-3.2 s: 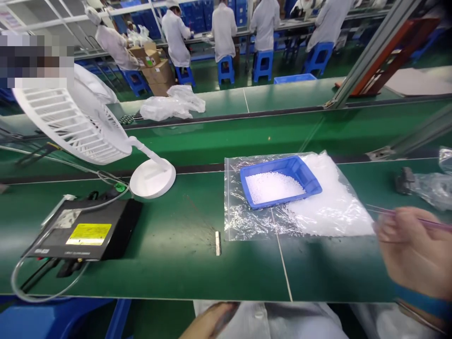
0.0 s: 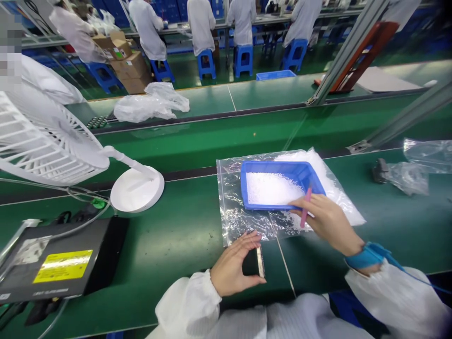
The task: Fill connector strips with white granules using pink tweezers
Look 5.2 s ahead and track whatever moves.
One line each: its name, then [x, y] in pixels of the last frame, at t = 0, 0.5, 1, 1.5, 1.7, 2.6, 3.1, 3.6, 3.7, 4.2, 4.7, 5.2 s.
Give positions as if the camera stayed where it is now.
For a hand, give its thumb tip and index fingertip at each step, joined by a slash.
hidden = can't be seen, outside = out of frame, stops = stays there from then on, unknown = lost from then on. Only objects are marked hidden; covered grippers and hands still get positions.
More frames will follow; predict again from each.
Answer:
pink tweezers: [306, 207] [304, 203] [252, 152] [249, 138] [256, 127] [277, 190] [275, 192] [273, 193] [273, 193] [298, 221] [277, 228] [276, 228]
small connector strip: [260, 262] [216, 254] [222, 256] [222, 246] [229, 246] [252, 239] stops
blue tray of white granules: [281, 185] [266, 212] [257, 194] stops
clear zip bag of white granules: [291, 193] [291, 193] [277, 183] [272, 173] [278, 180] stops
left hand: [266, 288]/[262, 247] [223, 270]/[217, 238] [231, 276]/[222, 241] [229, 262]/[222, 232] [236, 263]/[229, 234] [259, 255]/[252, 228] stops
right hand: [291, 211]/[287, 206] [283, 210]/[281, 197] [247, 166]/[250, 160] [240, 148]/[246, 145] [242, 134]/[249, 137] [268, 194]/[265, 193] [264, 195]/[265, 196] [263, 196]/[264, 197] [262, 197]/[264, 198] [275, 222]/[269, 215] [268, 230]/[264, 227] [266, 230]/[262, 227]

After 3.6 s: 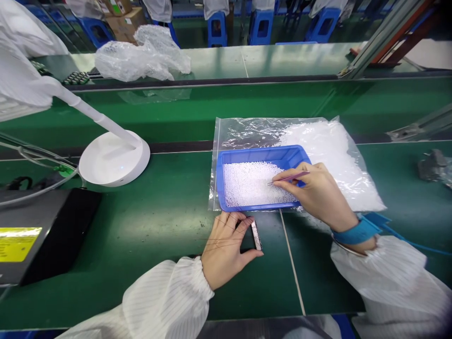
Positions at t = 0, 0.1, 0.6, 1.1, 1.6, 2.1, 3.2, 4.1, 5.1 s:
pink tweezers: [290, 178] [289, 178] [334, 220] [291, 224] stops
right hand: [275, 182]/[275, 183] [274, 182]/[275, 184] [292, 217]/[286, 207] [276, 225]/[272, 221] [274, 225]/[269, 221] stops

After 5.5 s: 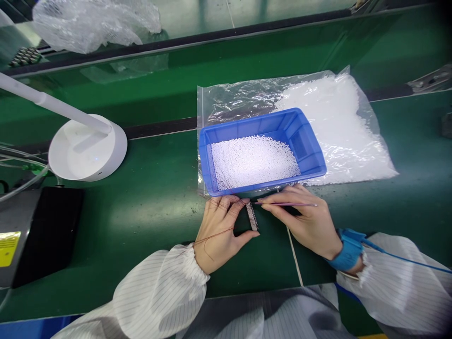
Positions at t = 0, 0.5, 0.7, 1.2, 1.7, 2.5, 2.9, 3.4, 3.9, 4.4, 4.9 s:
pink tweezers: [285, 204] [302, 207] [287, 206] [283, 206] [282, 207] [293, 204] [268, 203] [257, 201] [257, 201] [258, 201] [297, 186]
right hand: [265, 206]/[262, 204] [276, 208]/[270, 203] [268, 207]/[264, 204] [266, 206]/[261, 205] [264, 207]/[261, 205] [272, 204]/[269, 202] [270, 208]/[261, 203] [255, 205]/[249, 201] [255, 205]/[251, 203] [256, 203]/[254, 204] [282, 190]/[267, 199]

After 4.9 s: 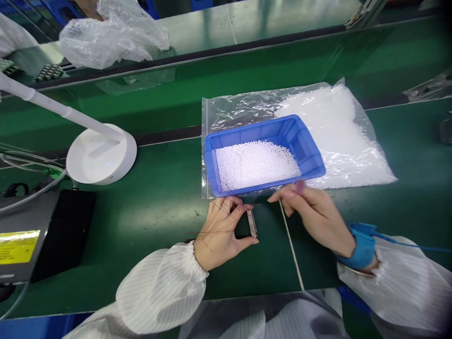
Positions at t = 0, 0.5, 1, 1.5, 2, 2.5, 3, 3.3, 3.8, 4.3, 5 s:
pink tweezers: [295, 190] [288, 209] [287, 204] [279, 204] [282, 203] [279, 201] [278, 202] [279, 201] [339, 214] [301, 138] [295, 137]
right hand: [281, 194]/[268, 203] [272, 214]/[266, 209] [269, 208]/[264, 207] [264, 208]/[260, 210] [265, 207]/[263, 205] [263, 205]/[261, 202] [263, 206]/[260, 204] [262, 206]/[260, 204] [291, 200]/[285, 191] [283, 144]/[285, 147] [279, 145]/[280, 148]

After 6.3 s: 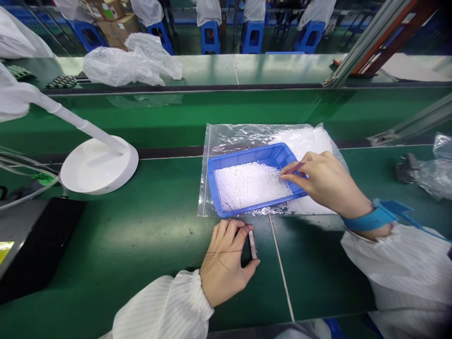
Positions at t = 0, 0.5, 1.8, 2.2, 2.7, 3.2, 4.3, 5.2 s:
pink tweezers: [292, 169] [294, 170] [285, 232] [299, 243] [301, 256] [305, 257] [286, 231] [287, 232]
right hand: [283, 175]/[286, 180] [283, 175]/[284, 180] [272, 235]/[265, 229] [284, 245]/[276, 238] [283, 259]/[277, 254] [287, 258]/[281, 254] [272, 234]/[267, 231] [273, 234]/[268, 232]

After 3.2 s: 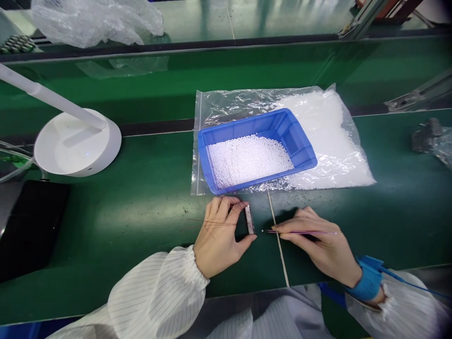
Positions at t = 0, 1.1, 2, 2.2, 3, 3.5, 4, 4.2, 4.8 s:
pink tweezers: [301, 232] [282, 207] [284, 208] [284, 208] [288, 205] [280, 207] [279, 208] [278, 208] [298, 210]
right hand: [282, 233]/[276, 230] [268, 210]/[262, 207] [269, 210]/[263, 209] [268, 211]/[263, 209] [269, 207]/[266, 205] [262, 209]/[261, 207] [262, 209]/[262, 207] [260, 209]/[261, 209] [274, 210]/[272, 204]

